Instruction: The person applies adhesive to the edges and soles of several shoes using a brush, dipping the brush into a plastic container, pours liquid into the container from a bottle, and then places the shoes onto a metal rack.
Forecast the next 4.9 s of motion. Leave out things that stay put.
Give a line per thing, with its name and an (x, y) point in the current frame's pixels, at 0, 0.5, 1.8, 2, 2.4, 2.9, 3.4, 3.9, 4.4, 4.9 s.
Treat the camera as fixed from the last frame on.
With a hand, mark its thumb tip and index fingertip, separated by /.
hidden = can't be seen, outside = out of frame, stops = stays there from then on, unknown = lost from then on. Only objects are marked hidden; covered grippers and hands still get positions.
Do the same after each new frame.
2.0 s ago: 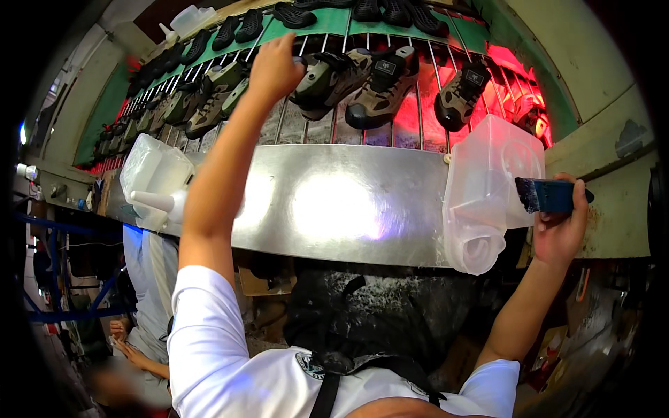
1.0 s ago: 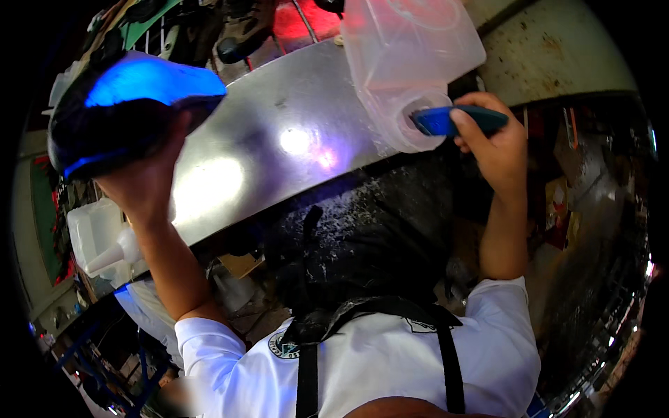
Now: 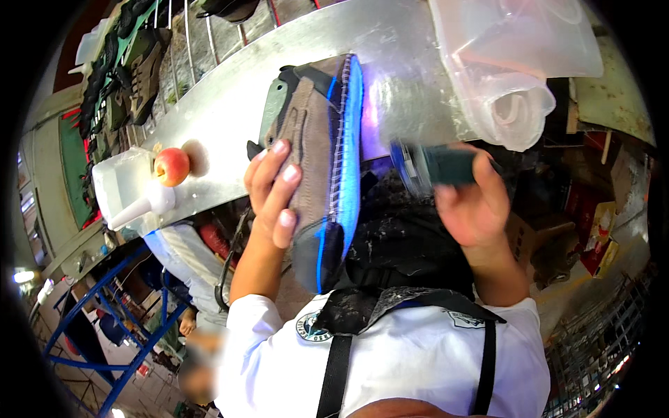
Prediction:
teal glue brush: (441, 167) (399, 250) (421, 107) (414, 154) (419, 203) (421, 254) (442, 211) (488, 215) (475, 262) (483, 313)
brown suede shoe with black toe: (319, 167) (314, 172) (313, 171) (313, 171) (319, 173) (320, 175) (338, 179) (338, 173) (345, 174) (365, 170)
left hand: (312, 199)/(289, 188) (325, 200)/(288, 203) (317, 208)/(299, 217) (321, 201)/(299, 211) (319, 200)/(310, 214) (319, 200)/(318, 204) (321, 175)/(312, 173) (319, 158)/(304, 138) (325, 161)/(316, 147) (345, 150)/(325, 98)
right hand: (490, 160)/(457, 151) (422, 244)/(398, 218) (415, 115)/(414, 90) (418, 164)/(412, 136) (422, 216)/(412, 188) (416, 259)/(425, 234) (468, 222)/(439, 214) (493, 238)/(474, 201) (485, 284)/(479, 239) (480, 328)/(494, 284)

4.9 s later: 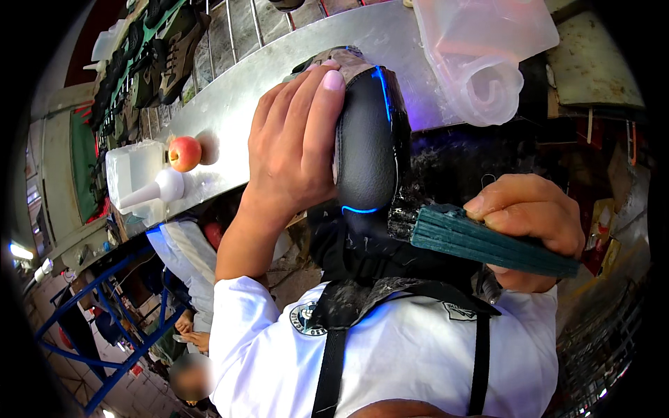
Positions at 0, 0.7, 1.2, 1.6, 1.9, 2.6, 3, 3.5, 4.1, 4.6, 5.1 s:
teal glue brush: (486, 242) (581, 187) (603, 80) (567, 12) outside outside (374, 6) (360, 32) (364, 55) (367, 53) (507, 99)
brown suede shoe with black toe: (366, 141) (429, 84) (434, 77) (418, 57) (381, 33) (307, 19) (284, 30) (277, 41) (265, 46) (273, 46) (235, 61)
left hand: (349, 120)/(335, 65) (395, 106)/(416, 9) (377, 123)/(396, 18) (365, 108)/outside (347, 94)/outside (306, 80)/(290, 23) (289, 80)/(277, 26) (280, 70)/(280, 21) (279, 61)/(282, 10) (276, 59)/(278, 21) (265, 122)/(244, 80)
right hand: (486, 258)/(491, 212) (563, 220)/(590, 151) (605, 103)/(582, 32) (575, 67)/outside (564, 45)/outside outside (379, 24)/outside (367, 51)/(362, 8) (361, 71)/(357, 38) (366, 66)/(357, 39) (515, 93)/(508, 79)

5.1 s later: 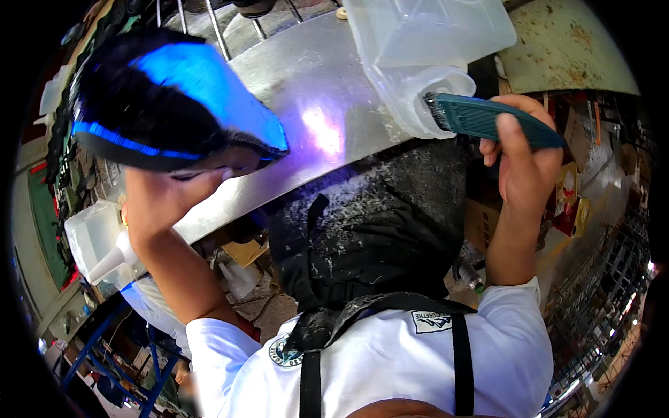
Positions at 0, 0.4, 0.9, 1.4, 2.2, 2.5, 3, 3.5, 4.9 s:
teal glue brush: (491, 119) (465, 114) (459, 155) (439, 241) (431, 214) (424, 233) (434, 258) (455, 270) (525, 121)
brown suede shoe with black toe: (178, 104) (175, 144) (282, 167) (301, 193) (291, 196) (290, 198) (288, 202) (292, 191) (295, 165)
left hand: (222, 174)/(191, 126) (221, 192)/(170, 151) (235, 214)/(213, 95) (250, 244)/(257, 106) (251, 244)/(245, 98) (248, 230)/(244, 90) (250, 203)/(234, 89) (237, 166)/(244, 88) (236, 177)/(283, 157)
right hand: (502, 114)/(490, 95) (467, 120)/(463, 101) (491, 133)/(459, 129) (468, 251)/(443, 200) (443, 232)/(432, 192) (432, 252)/(426, 217) (439, 273)/(433, 239) (456, 275)/(455, 247) (436, 143)/(371, 118)

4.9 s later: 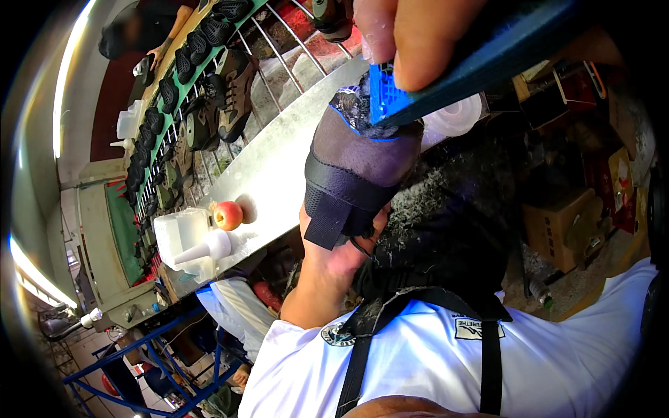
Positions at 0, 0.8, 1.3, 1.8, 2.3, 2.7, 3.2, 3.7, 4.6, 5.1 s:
teal glue brush: (465, 68) (463, 86) (450, 99) (455, 115) (415, 222) (423, 76) (413, 142) (489, 91) (506, 125) (441, 3)
brown suede shoe with black toe: (361, 162) (352, 191) (346, 202) (339, 211) (353, 211) (342, 183) (318, 170) (248, 121) (304, 38) (303, 29)
left hand: (315, 172)/(351, 156) (352, 197)/(382, 192) (379, 196)/(414, 187) (361, 197)/(401, 185) (327, 193)/(367, 173) (284, 176)/(311, 147) (269, 175)/(270, 119) (253, 170)/(245, 134) (288, 38)/(315, 20) (323, 100)/(321, 92)
right hand: (413, 100)/(374, 95) (438, 116)/(394, 106) (466, 117)/(426, 101) (486, 123)/(475, 116) (434, 205)/(406, 176) (444, 71)/(414, 54) (430, 111)/(407, 114) (526, 93)/(495, 75) (538, 145)/(511, 111) outside

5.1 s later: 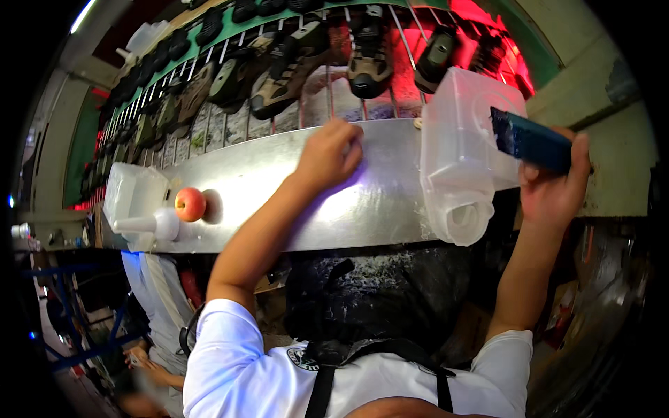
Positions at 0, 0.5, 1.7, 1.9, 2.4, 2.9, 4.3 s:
teal glue brush: (535, 143) (523, 107) (521, 107) (521, 108) (518, 105) (513, 104) (517, 224)
left hand: (356, 141)/(360, 132) (364, 143)/(359, 143) (361, 146)/(359, 141) (360, 147)/(358, 142) (358, 147)/(357, 143) stops
right hand: (587, 141)/(548, 131) (561, 89)/(541, 108) (559, 93)/(545, 109) (557, 93)/(544, 111) (559, 89)/(539, 108) (551, 85)/(532, 98) (540, 222)/(529, 207)

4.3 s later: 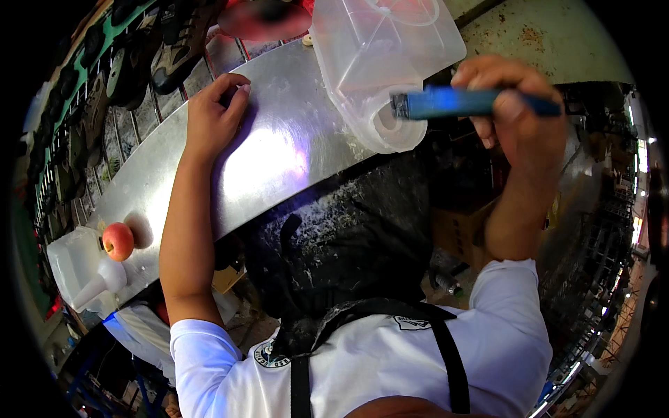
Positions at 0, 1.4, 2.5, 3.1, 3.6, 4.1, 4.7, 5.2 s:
teal glue brush: (470, 103) (436, 119) (424, 174) (430, 155) (459, 135) (449, 158) (430, 126) (425, 129)
brown suede shoe with black toe: (95, 115) (95, 115) (95, 115) hidden hidden (105, 86) (63, 145) (163, 117)
left hand: (244, 91)/(244, 86) (317, 137)/(358, 104) (311, 134)/(354, 104) (314, 138)/(346, 106) (112, 49)/(101, 58) (125, 79)/(95, 63) unknown
right hand: (501, 93)/(477, 80) (429, 133)/(432, 112) (430, 185)/(422, 169) (433, 165)/(434, 141) (465, 154)/(472, 124) (460, 178)/(467, 151) (428, 129)/(428, 111) (419, 131)/(417, 117)

